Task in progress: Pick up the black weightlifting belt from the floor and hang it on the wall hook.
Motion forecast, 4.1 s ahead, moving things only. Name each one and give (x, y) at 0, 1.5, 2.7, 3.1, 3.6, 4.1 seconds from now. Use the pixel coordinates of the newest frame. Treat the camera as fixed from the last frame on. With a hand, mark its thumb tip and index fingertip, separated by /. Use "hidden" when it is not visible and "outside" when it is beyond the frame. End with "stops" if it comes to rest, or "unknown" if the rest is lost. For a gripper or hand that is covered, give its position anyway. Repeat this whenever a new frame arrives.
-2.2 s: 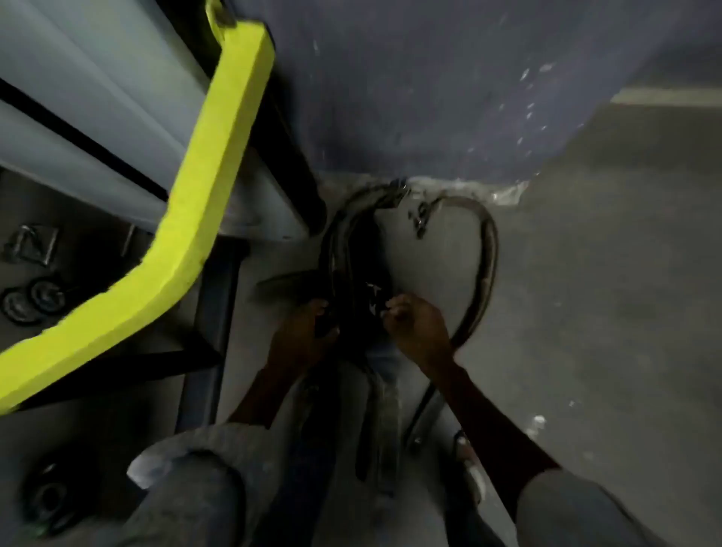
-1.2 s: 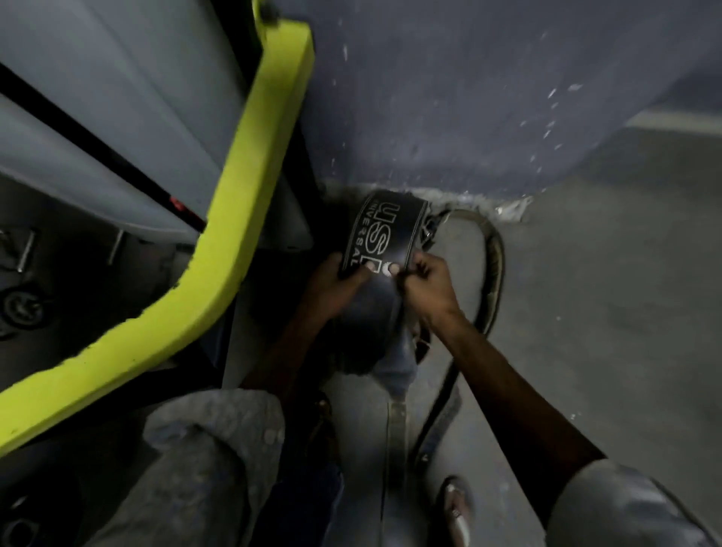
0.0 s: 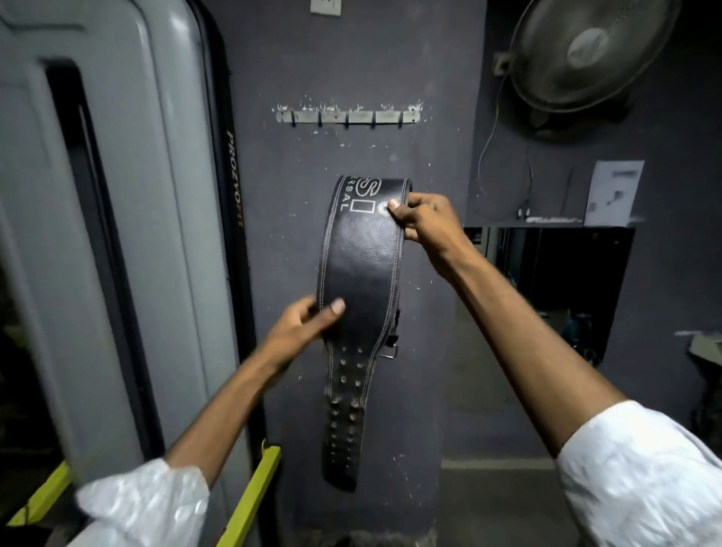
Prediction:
black USI weightlifting belt: (363, 242) (353, 281) (384, 361) (389, 355) (383, 326) (362, 298)
left hand: (349, 304)/(347, 306) (334, 171)/(338, 182) (386, 221)/(386, 232) (389, 144)/(391, 177) (372, 166)/(368, 190) (381, 169)/(368, 163)
right hand: (390, 209)/(381, 215) (358, 220)/(355, 214) (398, 184)/(407, 187) (406, 214)/(407, 206) (387, 202)/(400, 207) (393, 170)/(406, 161)

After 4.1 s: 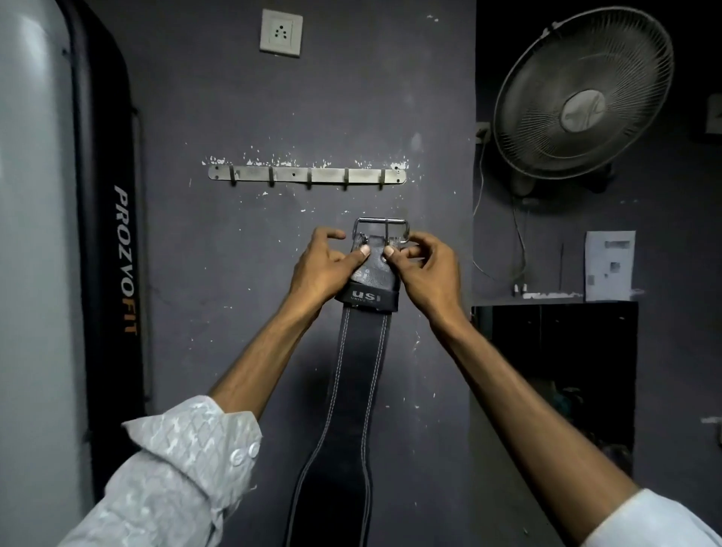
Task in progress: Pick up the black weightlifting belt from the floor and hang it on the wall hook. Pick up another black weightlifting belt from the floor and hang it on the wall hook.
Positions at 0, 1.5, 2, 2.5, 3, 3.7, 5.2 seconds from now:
black USI weightlifting belt: (338, 462) (381, 382) (385, 417) stops
black USI weightlifting belt: hidden hidden hidden outside outside outside (461, 449)
left hand: (367, 245)/(344, 235) (379, 232)/(359, 209) (347, 372)/(338, 348) outside outside outside outside
right hand: (387, 246)/(406, 232) (393, 220)/(402, 208) (372, 346)/(378, 333) outside outside outside (525, 423)/(498, 411)

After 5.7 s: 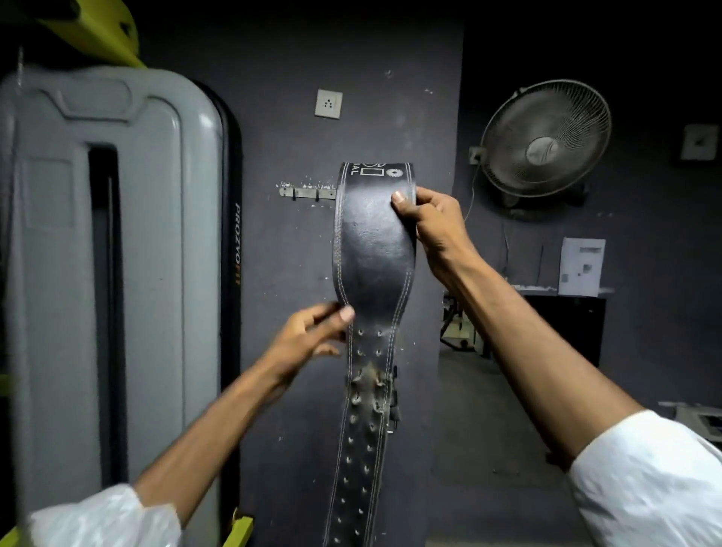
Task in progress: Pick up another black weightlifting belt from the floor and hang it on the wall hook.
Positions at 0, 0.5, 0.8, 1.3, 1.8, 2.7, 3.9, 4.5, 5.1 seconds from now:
black USI weightlifting belt: (375, 231) (383, 241) (385, 252) (375, 291) (388, 319) (369, 412) (387, 411) (380, 405) (357, 356)
left hand: (360, 320)/(357, 319) (385, 199)/(377, 201) (386, 210)/(385, 213) (369, 222)/(374, 238) (393, 260)/(393, 254) (375, 230)/(383, 250) (406, 245)/(405, 268) (372, 266)/(359, 254) (361, 241)/(348, 217)
right hand: (391, 199)/(388, 212) (400, 279)/(396, 265) (406, 279)/(408, 289) (398, 235)/(393, 251) (421, 218)/(406, 233) (395, 256)/(392, 258) (435, 245)/(422, 258) (389, 256)/(396, 253) (373, 237)/(381, 227)

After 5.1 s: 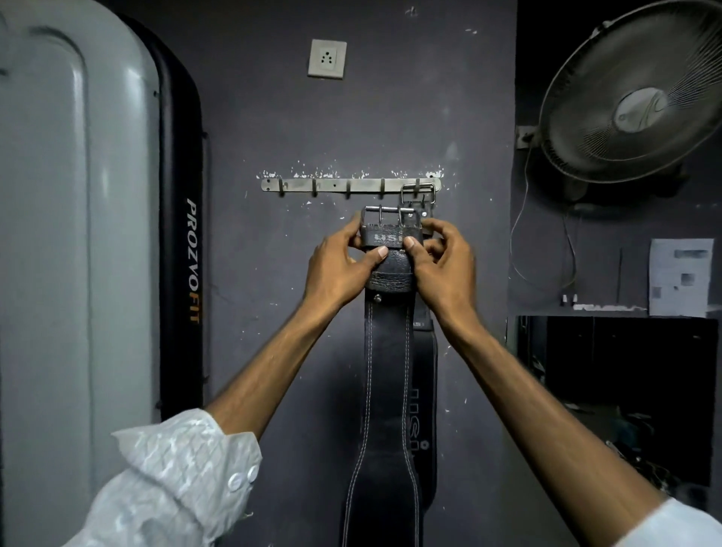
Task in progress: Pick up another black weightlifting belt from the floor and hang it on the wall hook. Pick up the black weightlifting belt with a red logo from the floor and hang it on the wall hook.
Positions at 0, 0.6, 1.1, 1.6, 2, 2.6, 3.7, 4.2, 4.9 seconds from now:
black USI weightlifting belt: (384, 462) (383, 374) (378, 387) (376, 402) stops
left hand: (385, 246)/(360, 204) (385, 203)/(376, 188) (379, 219)/(371, 204) (361, 285)/(346, 263) (311, 507)/(304, 475) outside outside outside unknown
right hand: (406, 238)/(420, 219) (395, 193)/(398, 189) (390, 216)/(399, 208) (381, 270)/(385, 254) (361, 473)/(363, 453) outside outside outside unknown

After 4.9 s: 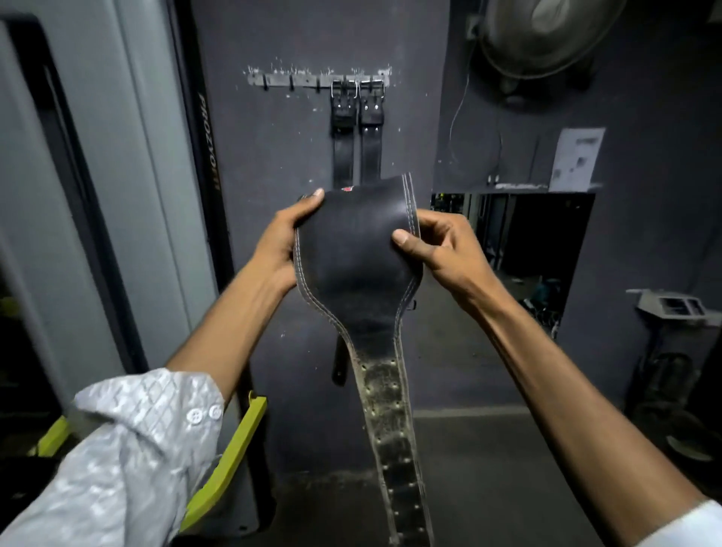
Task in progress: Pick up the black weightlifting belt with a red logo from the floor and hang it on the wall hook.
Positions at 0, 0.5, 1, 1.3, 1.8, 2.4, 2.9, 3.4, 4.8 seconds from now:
black weightlifting belt with red logo: (355, 242) (359, 214) (326, 202) (342, 202) (342, 261) (372, 266) (356, 281) (341, 342) (373, 323)
left hand: (327, 198)/(347, 202) (330, 178)/(341, 175) (297, 112)/(301, 114) (312, 119)/(317, 103) (316, 76)/(319, 105) (331, 75)/(341, 105) (370, 88)/(361, 95) (333, 125)/(338, 132) (373, 82)/(367, 114)
right hand: (396, 235)/(387, 232) (410, 128)/(402, 156) (367, 148)/(362, 141) (390, 40)/(381, 82) (368, 106)/(367, 105) (385, 106)/(384, 98) (386, 239)/(388, 231) (375, 98)/(386, 99) (390, 115)/(392, 120)

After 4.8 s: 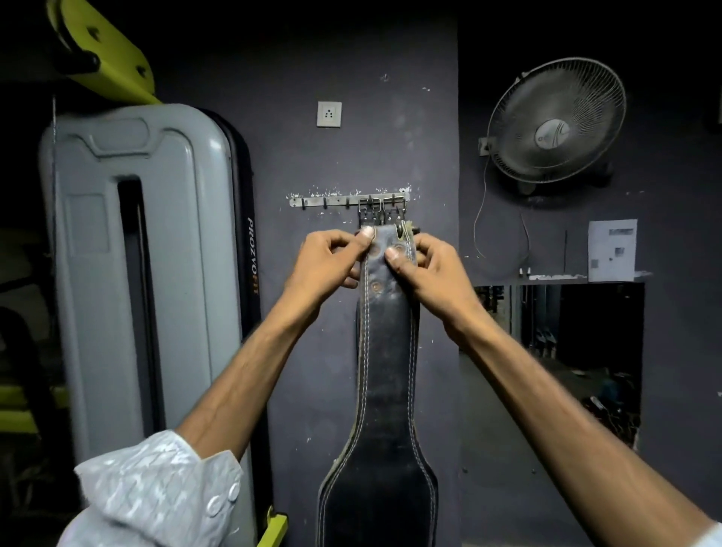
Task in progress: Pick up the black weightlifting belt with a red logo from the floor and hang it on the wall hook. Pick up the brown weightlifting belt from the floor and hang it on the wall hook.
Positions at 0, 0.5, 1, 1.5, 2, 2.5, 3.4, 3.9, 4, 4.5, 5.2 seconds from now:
black weightlifting belt with red logo: (381, 451) (391, 438) (363, 386) (343, 354) (360, 315) (359, 307) (343, 339) (343, 339) (343, 339) (343, 339) hidden
left hand: (370, 229)/(368, 251) (365, 245)/(364, 247) (345, 238)/(345, 236) (335, 233)/(324, 219) (344, 216)/(340, 209) (344, 209)/(341, 209) (334, 257)/(331, 242) (302, 388)/(307, 376) (302, 424)/(306, 413) outside outside
right hand: (387, 253)/(391, 254) (372, 259)/(407, 219) (350, 246)/(379, 219) (339, 240)/(360, 219) (346, 220)/(357, 206) (350, 212)/(358, 203) (351, 248)/(358, 229) (342, 366)/(337, 356) (344, 401)/(337, 393) outside outside

